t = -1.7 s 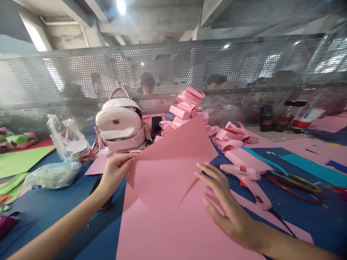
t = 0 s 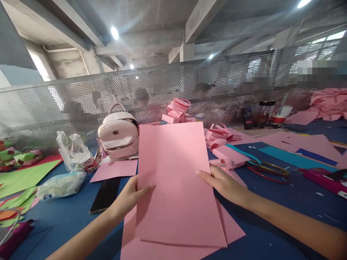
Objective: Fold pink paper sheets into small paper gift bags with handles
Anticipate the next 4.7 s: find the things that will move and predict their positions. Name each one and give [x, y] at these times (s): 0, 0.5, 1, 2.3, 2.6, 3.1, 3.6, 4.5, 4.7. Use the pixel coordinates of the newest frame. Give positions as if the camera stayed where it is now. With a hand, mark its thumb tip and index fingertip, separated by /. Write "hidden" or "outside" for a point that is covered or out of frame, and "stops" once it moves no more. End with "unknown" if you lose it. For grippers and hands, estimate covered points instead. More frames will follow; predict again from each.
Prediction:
pink paper sheet: [176, 182] [175, 185] [171, 190] [169, 190] [170, 192] [167, 191] [169, 194] [168, 198] [168, 200]
left hand: [158, 183]/[160, 180] [151, 182]/[155, 182] [145, 177]/[135, 173] [163, 203]/[170, 184] [167, 214]/[169, 186] [153, 198]/[160, 180] [155, 199]/[163, 182] [156, 199]/[167, 187] [156, 200]/[165, 194]
right hand: [195, 170]/[196, 176] [197, 179]/[199, 186] [202, 166]/[196, 167] [177, 202]/[171, 182] [177, 201]/[170, 179] [178, 194]/[170, 180] [178, 200]/[171, 183] [179, 206]/[171, 189] [181, 206]/[171, 188]

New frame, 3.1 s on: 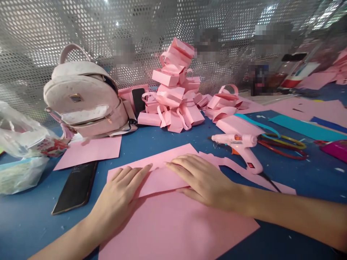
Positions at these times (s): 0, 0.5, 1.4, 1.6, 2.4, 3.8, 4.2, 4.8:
pink paper sheet: [162, 181] [164, 186] [164, 192] [164, 194] [160, 198] [160, 199] [157, 200] [159, 197]
left hand: [143, 189]/[152, 166] [145, 193]/[156, 170] [146, 194]/[161, 178] [146, 196]/[159, 186] [144, 199]/[157, 188] [144, 195]/[155, 182] [139, 197]/[147, 185] [145, 202]/[161, 180]
right hand: [177, 185]/[165, 165] [177, 196]/[167, 170] [179, 201]/[166, 178] [181, 201]/[167, 177] [179, 191]/[166, 179] [181, 190]/[166, 180] [180, 188]/[163, 184] [175, 198]/[158, 176]

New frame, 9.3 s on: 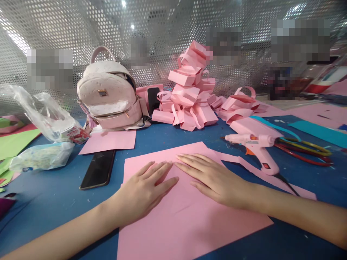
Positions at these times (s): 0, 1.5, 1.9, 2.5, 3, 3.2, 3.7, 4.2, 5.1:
pink paper sheet: [177, 185] [178, 180] [178, 179] [171, 175] [168, 175] [168, 176] [167, 175] [173, 179] [182, 176]
left hand: [163, 190]/[178, 179] [170, 202]/[192, 197] [170, 205]/[192, 198] [174, 201]/[192, 193] [173, 199]/[191, 193] [173, 199]/[189, 193] [170, 197]/[189, 191] [153, 188]/[148, 169] [145, 149]/[148, 149]
right hand: [190, 182]/[175, 164] [199, 177]/[206, 151] [200, 185]/[193, 154] [167, 173]/[154, 167] [132, 184]/[122, 181] [128, 186]/[118, 182] [180, 167]/[167, 159] [170, 174]/[167, 161] [196, 156]/[209, 159]

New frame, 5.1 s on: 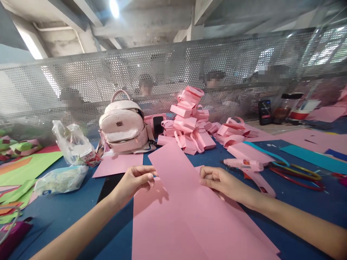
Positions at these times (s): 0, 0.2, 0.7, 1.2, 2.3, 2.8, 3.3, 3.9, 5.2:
pink paper sheet: [186, 199] [182, 200] [181, 203] [182, 209] [182, 210] [188, 209] [188, 216] [177, 206] [170, 212]
left hand: [156, 174]/[157, 173] [155, 173]/[153, 180] [158, 173]/[151, 184] [162, 179]/[153, 190] [162, 178]/[154, 190] [159, 176]/[154, 188] [165, 186]/[162, 197] [165, 184]/[164, 193] [161, 193]/[159, 197]
right hand: [196, 180]/[208, 183] [193, 184]/[206, 187] [193, 197]/[188, 191] [174, 192]/[168, 174] [171, 191]/[173, 182] [179, 173]/[186, 180] [174, 176]/[170, 171] [169, 153]/[173, 156] [200, 170]/[200, 171]

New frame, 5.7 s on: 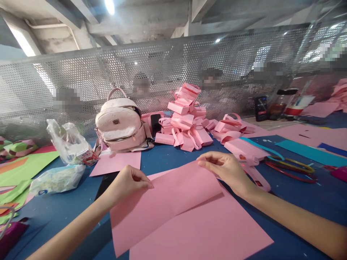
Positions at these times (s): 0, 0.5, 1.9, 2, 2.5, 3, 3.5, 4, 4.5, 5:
pink paper sheet: [165, 199] [166, 210] [167, 216] [167, 217] [165, 217] [166, 211] [166, 215] [165, 212] [165, 215] [164, 200]
left hand: [153, 184]/[152, 188] [154, 197]/[146, 200] [159, 201]/[147, 201] [160, 202]/[147, 201] [159, 201]/[146, 201] [158, 200]/[146, 199] [159, 200]/[146, 200] [159, 199]/[146, 198] [160, 202]/[146, 201] [160, 185]/[148, 190]
right hand: [197, 161]/[198, 162] [196, 163]/[192, 160] [238, 249]/[212, 199] [232, 241]/[211, 202] [169, 196]/[173, 222] [194, 231]/outside [182, 215]/[197, 221] [210, 201]/[223, 216] [221, 197]/[226, 210] [190, 183]/[197, 193]

